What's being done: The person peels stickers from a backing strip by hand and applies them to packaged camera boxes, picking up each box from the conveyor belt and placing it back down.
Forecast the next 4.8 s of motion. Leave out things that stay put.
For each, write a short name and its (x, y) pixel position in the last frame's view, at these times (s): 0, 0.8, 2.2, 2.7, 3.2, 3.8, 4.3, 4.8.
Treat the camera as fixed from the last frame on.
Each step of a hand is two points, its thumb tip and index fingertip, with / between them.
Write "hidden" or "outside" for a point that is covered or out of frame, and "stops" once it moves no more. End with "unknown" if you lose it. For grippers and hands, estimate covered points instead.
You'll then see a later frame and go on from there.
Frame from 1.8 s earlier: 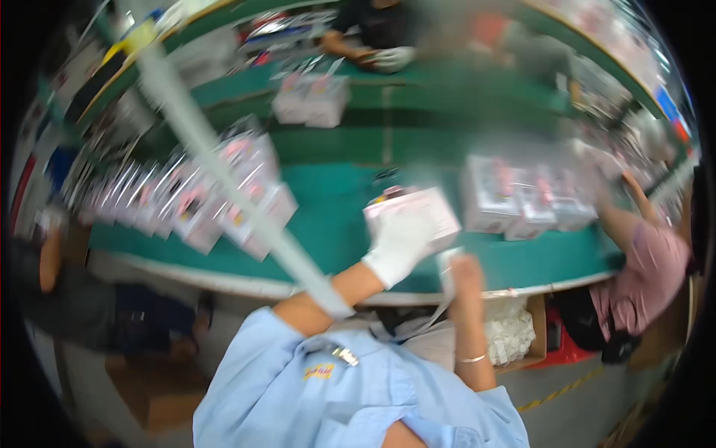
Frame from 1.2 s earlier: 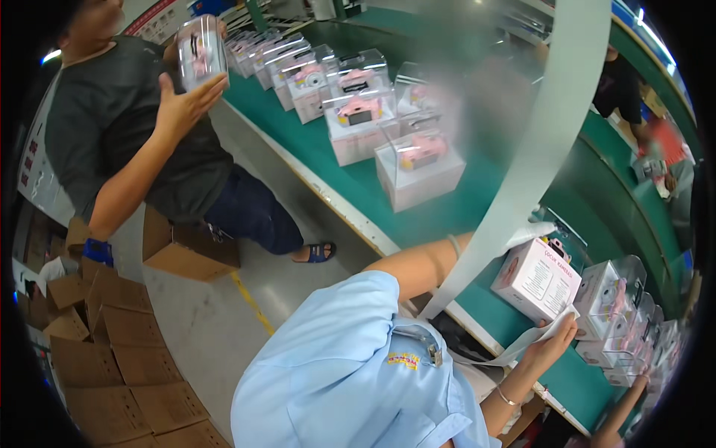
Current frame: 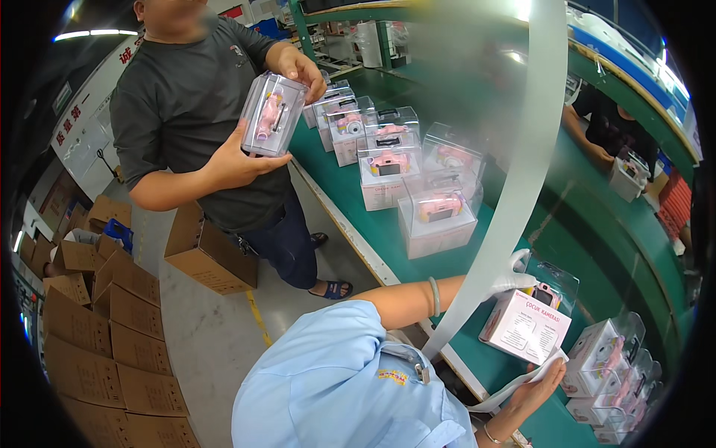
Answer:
pink toy camera box with clear lid: (531, 314) (583, 231) (571, 212) stops
pink toy camera box with clear lid: (601, 356) (601, 356) (601, 356) (601, 356) (596, 368) (584, 357) (562, 360) (561, 380)
long white sticker backing strip: (543, 368) (555, 356) outside (515, 443) (554, 412) (557, 404) (568, 403) (570, 415)
left hand: (534, 281)/(523, 252) (586, 232)/(582, 183) (610, 343)/(637, 344) (625, 294)/(639, 282) (627, 312)/(621, 333) (597, 338)/(616, 318) (588, 299)/(576, 277) (583, 360)/(617, 320)
right hand: (562, 361)/(559, 357) (571, 351)/(568, 346) outside/(507, 444) outside/(521, 443) (565, 414)/(564, 409) (570, 406)/(576, 398) (583, 404)/(581, 397) (584, 417)/(583, 409)

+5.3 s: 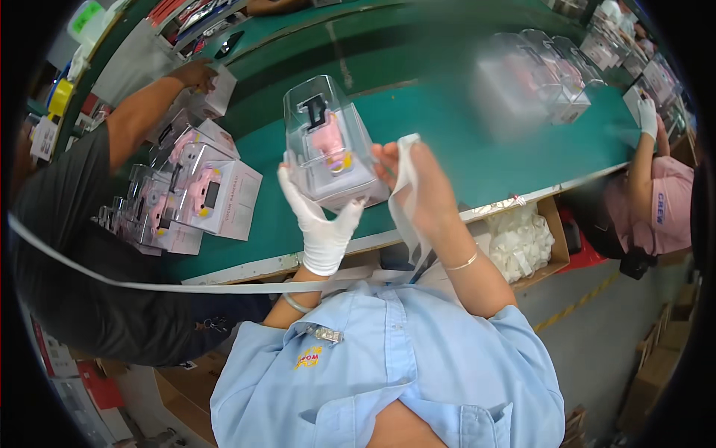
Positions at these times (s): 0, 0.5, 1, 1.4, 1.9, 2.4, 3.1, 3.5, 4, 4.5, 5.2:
pink toy camera box with clear lid: (332, 146) (331, 143) (366, 134) (366, 134) (366, 134) (366, 134) (366, 134) (366, 134) (366, 134) (366, 134) (361, 127)
long white sticker backing strip: (406, 166) (385, 181) (402, 187) (402, 192) (407, 189) (422, 176) (435, 184) (439, 185) (438, 186) (424, 186) (419, 174)
left hand: (362, 204)/(287, 161) (291, 137)/(264, 125) (371, 201)/(375, 158) (383, 185)/(398, 167) (398, 176)/(408, 159) (417, 160)/(428, 141) (435, 183)/(442, 176) (440, 190)/(443, 183) (428, 199)/(434, 187) (422, 192)/(423, 189) (369, 174)/(372, 150)
right hand: (416, 145)/(405, 148) (392, 170)/(379, 169) (403, 182)/(399, 167) (423, 187)/(415, 178) (422, 203)/(412, 192) (439, 195)/(426, 186) (437, 182)/(439, 167) (439, 176)/(440, 176) (441, 169)/(440, 177) (430, 181)/(424, 182) (422, 163)/(418, 166)

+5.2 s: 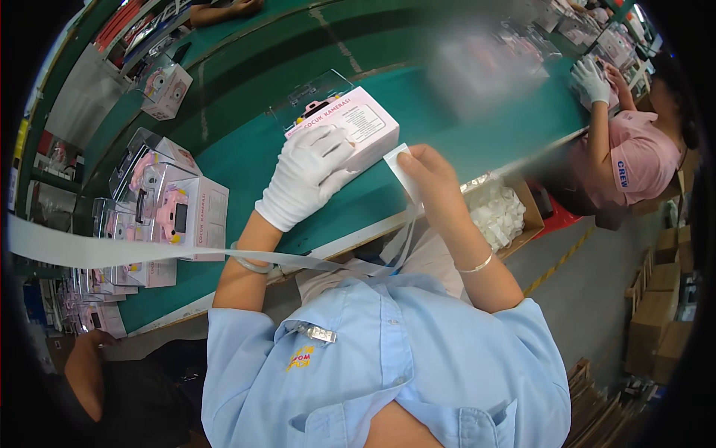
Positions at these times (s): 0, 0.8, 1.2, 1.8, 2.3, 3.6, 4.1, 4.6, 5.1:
pink toy camera box with clear lid: (336, 125) (340, 133) (339, 128) (335, 132) (344, 142) (218, 70) stops
pink toy camera box with clear lid: (464, 81) (464, 81) (464, 81) (464, 81) (464, 81) (464, 81) (444, 60) (357, 120) (382, 116)
long white sticker backing strip: (401, 166) (372, 165) (373, 169) (372, 205) (399, 140) (502, 127) (450, 145) (467, 170) (398, 186)
left hand: (348, 173)/(350, 147) (332, 159)/(333, 153) (356, 157)/(358, 149) (364, 154)/(351, 142) (283, 109)/(277, 110) (453, 89)/(432, 47) (451, 90)/(395, 50) (308, 99)/(317, 96) (384, 177)/(399, 157)
right hand: (403, 155)/(398, 159) (372, 156)/(370, 163) (371, 158)/(370, 166) (365, 197)/(373, 204) (406, 118)/(399, 123) (509, 116)/(503, 119) (451, 137)/(448, 140) (480, 160)/(465, 158) (406, 185)/(402, 159)

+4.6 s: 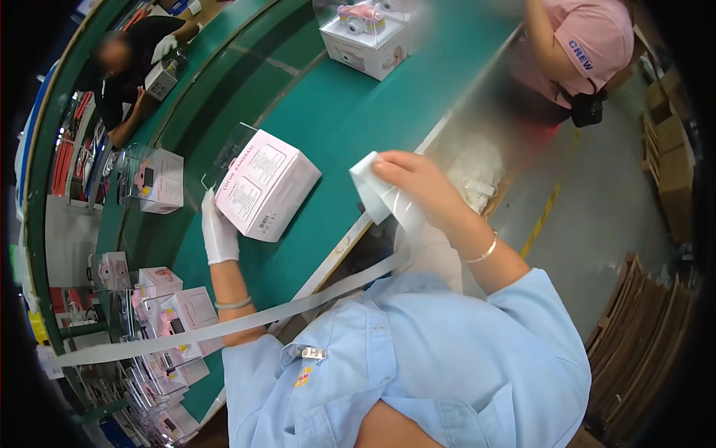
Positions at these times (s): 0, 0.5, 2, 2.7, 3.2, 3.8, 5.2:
long white sticker backing strip: (370, 181) (302, 243) (308, 220) (322, 216) (336, 218) (320, 219) (344, 200)
left hand: (213, 188)/(223, 177) (291, 238)/(286, 219) (305, 220)/(305, 207) (312, 225)/(315, 210) (336, 224)/(338, 212) (321, 219)/(324, 220) (310, 185)/(300, 181)
right hand: (377, 165)/(366, 167) (299, 246)/(296, 214) (308, 219)/(307, 207) (315, 207)/(320, 205) (326, 211)/(331, 210) (311, 207)/(314, 210) (388, 210)/(379, 201)

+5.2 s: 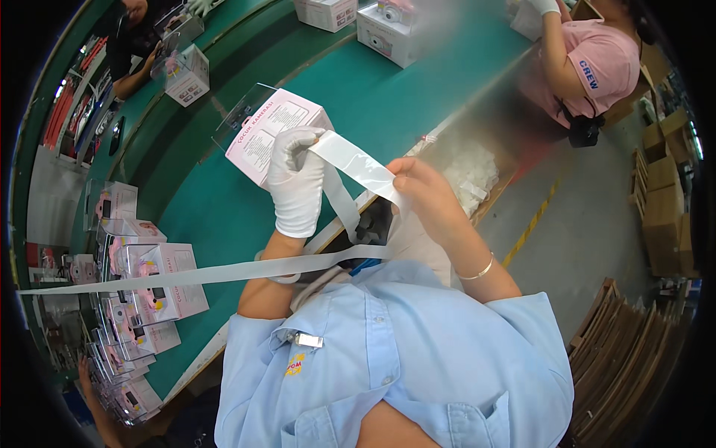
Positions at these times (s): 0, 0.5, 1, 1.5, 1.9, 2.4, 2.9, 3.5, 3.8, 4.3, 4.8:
pink toy camera box with clear lid: (272, 134) (272, 134) (272, 134) (272, 134) (272, 134) (272, 134) (272, 134) (277, 132) (279, 130) (284, 132) (287, 129)
long white sticker backing strip: (356, 164) (361, 152) (340, 162) (346, 165) (347, 171) (344, 173) (335, 167) (321, 146) (320, 152) (327, 160) (369, 141)
left hand: (323, 145)/(315, 139) (335, 145)/(324, 138) (322, 152)/(315, 143) (335, 161)/(337, 147) (342, 175)/(344, 163) (338, 183)/(338, 171) (332, 175)/(338, 179) (283, 165)/(288, 154) (278, 159)/(279, 142) (306, 151)/(303, 142) (311, 150)/(295, 138)
right hand: (398, 179)/(388, 170) (391, 152)/(371, 157) (364, 148)/(350, 163) (353, 159)/(344, 158) (345, 163)/(345, 159) (342, 159)/(345, 161) (335, 158)/(336, 164) (322, 138)/(320, 143) (318, 141)/(318, 149) (323, 147)/(325, 152) (367, 123)/(367, 131)

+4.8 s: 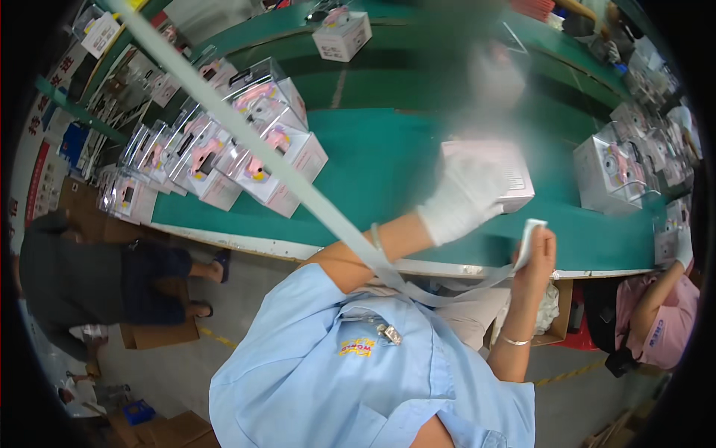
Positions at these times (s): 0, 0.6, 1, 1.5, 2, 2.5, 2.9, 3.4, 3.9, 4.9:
pink toy camera box with clear lid: (487, 168) (471, 146) (342, 47) (323, 53) stops
pink toy camera box with clear lid: (496, 73) (496, 73) (496, 73) (496, 73) (469, 54) (478, 60) (493, 123) (478, 153) stops
long white sticker backing strip: (528, 241) (519, 202) (494, 193) (492, 202) (519, 124) (535, 163) (551, 215) (543, 251) (522, 263) (504, 255)
left hand: (492, 205)/(491, 185) (450, 105)/(432, 76) (348, 43)/(324, 30) (402, 6)/(410, 10) (445, 42)/(444, 37) (469, 40)/(465, 26) (465, 73)/(476, 87) (524, 247)/(556, 229) (513, 245)/(535, 242) (498, 254)/(501, 250)
right hand: (540, 228)/(533, 233) (533, 190)/(527, 190) (500, 180)/(496, 185) (495, 191)/(494, 195) (530, 109)/(524, 116) (547, 152)/(539, 153) (563, 209)/(556, 205) (555, 249)/(545, 235) (530, 281)/(517, 268) (516, 248)/(514, 241)

